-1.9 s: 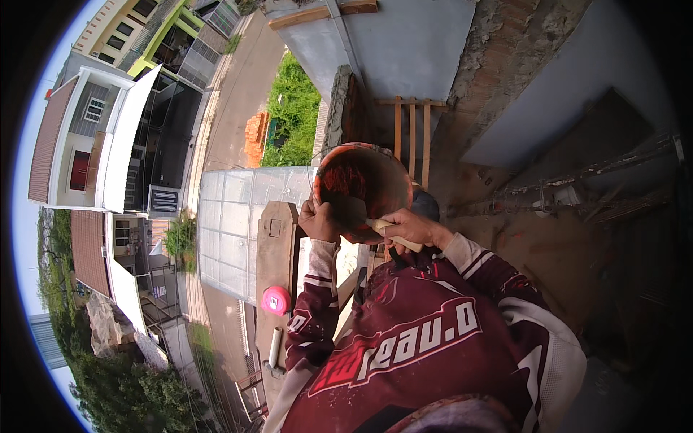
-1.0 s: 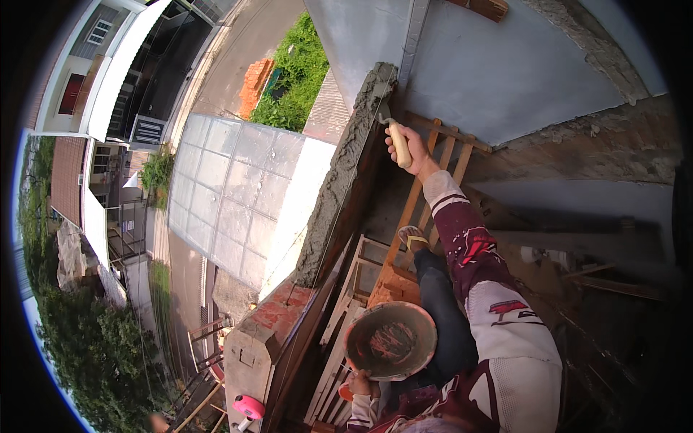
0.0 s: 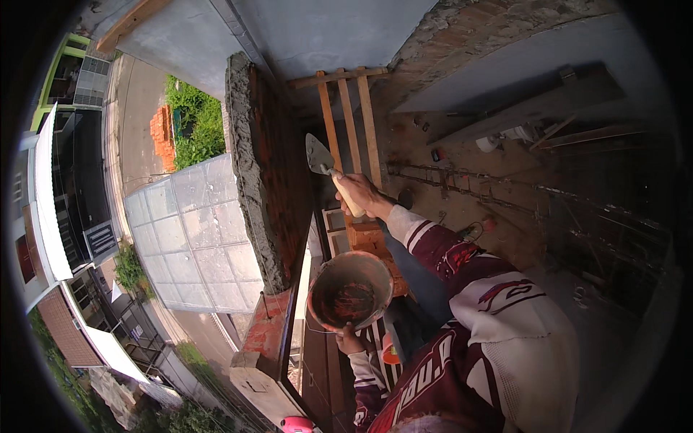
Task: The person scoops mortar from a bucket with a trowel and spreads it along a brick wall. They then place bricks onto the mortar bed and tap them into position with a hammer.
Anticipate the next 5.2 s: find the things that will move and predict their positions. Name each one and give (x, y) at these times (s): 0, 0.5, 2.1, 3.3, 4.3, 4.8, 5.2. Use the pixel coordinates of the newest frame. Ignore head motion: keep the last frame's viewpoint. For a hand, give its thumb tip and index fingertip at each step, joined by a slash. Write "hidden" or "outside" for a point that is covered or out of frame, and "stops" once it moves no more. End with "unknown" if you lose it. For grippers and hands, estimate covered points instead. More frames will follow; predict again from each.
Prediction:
mortar bucket: (350, 292) (361, 242) hidden hidden hidden hidden hidden
trowel with wooden handle: (331, 173) (480, 280) (470, 259) (362, 343) (388, 428) outside outside
hammer with white handle: outside outside outside outside outside outside (332, 379)
left hand: (352, 323)/(346, 323) (338, 278)/(328, 262) unknown
right hand: (340, 177)/(336, 186) (461, 286)/(464, 286) (463, 260)/(466, 258) (400, 326)/(402, 315) outside/(300, 431) (317, 428)/(311, 421) (361, 366)/(360, 355)

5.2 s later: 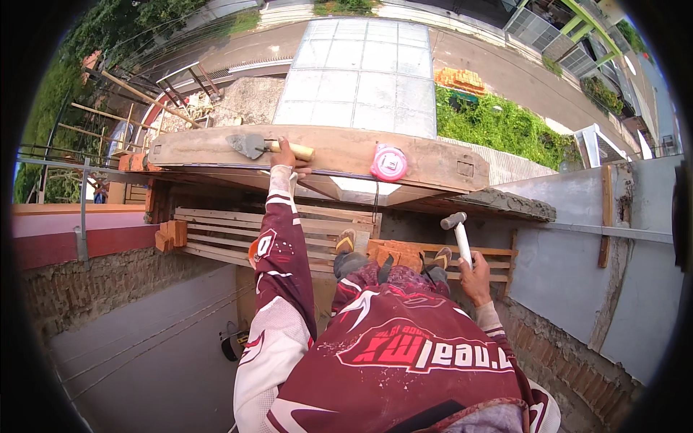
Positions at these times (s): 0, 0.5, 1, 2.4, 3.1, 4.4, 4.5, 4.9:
hammer with white handle: (461, 237) (455, 286) (428, 280) (418, 293) (408, 291) (468, 290) (458, 271) (474, 277)
red brick with chipped end: hidden hidden hidden (366, 277) (374, 263) (472, 258) (471, 255) (461, 246)
left hand: (282, 137)/(295, 156) (259, 163)/(266, 185) (387, 265)/(376, 259) (362, 275)/(356, 260) (368, 266)/(365, 257) (472, 252)/(469, 249) (471, 250)/(468, 248) (462, 246)/(459, 244)
right hand: (461, 260)/(462, 260) (452, 299)/(452, 302) (428, 282)/(423, 287) (423, 286)/(419, 289) (419, 286)/(415, 290) (483, 275)/(479, 275) (470, 269)/(463, 272) (479, 271)/(475, 275)

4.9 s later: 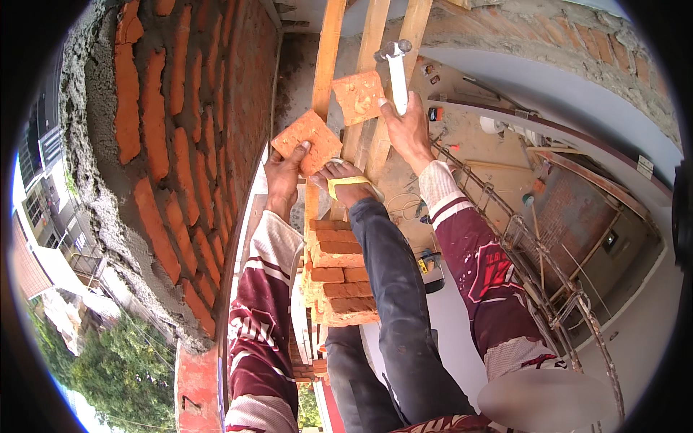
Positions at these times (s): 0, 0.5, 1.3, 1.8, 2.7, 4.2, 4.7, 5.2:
hammer with white handle: (397, 76) (358, 39) (305, 395) outside stops
red brick with chipped end: (306, 142) (309, 266) (328, 369) (327, 429) (262, 392) (186, 338) stops
left hand: (305, 145)/(301, 143) (304, 273)/(301, 263) (333, 356)/(332, 343) (332, 409)/(331, 395) (272, 368)/(272, 344) (335, 366)/(333, 356) (337, 367)/(334, 356) (344, 364)/(342, 354)
right hand: (385, 99)/(394, 101) (376, 54)/(385, 47) (314, 408)/(302, 362) outside (279, 370)/(280, 312) (194, 329)/(207, 299) (197, 318)/(207, 301) (199, 323)/(208, 300)

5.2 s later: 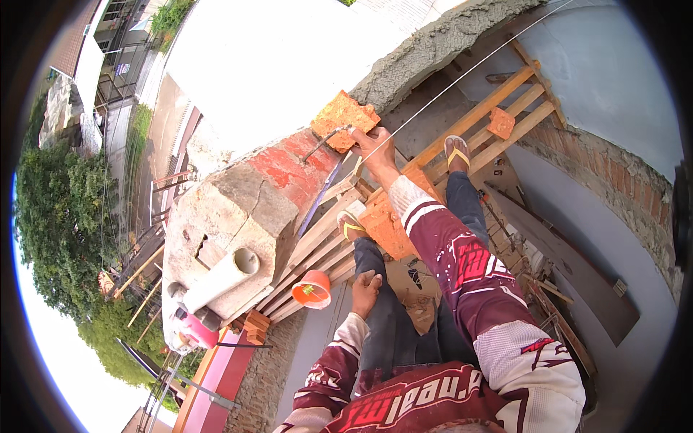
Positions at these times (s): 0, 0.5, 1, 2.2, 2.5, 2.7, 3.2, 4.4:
whole red brick: hidden hidden (411, 234) (433, 92) (411, 69) (412, 70) (409, 74) (396, 66)
left hand: (379, 274)/(374, 271) (383, 274)/(379, 271) (378, 282)/(375, 280) (397, 169)/(391, 171) (362, 277)/(362, 277) (357, 292)/(353, 291) (379, 269)/(374, 263) (363, 289)/(361, 285)
right hand: (349, 131)/(360, 130) (365, 132)/(371, 134) (405, 249)/(429, 218) (446, 103)/(438, 98) (414, 73)/(413, 74) (411, 75)/(412, 76) (410, 80)/(412, 82) (411, 230)/(427, 208)

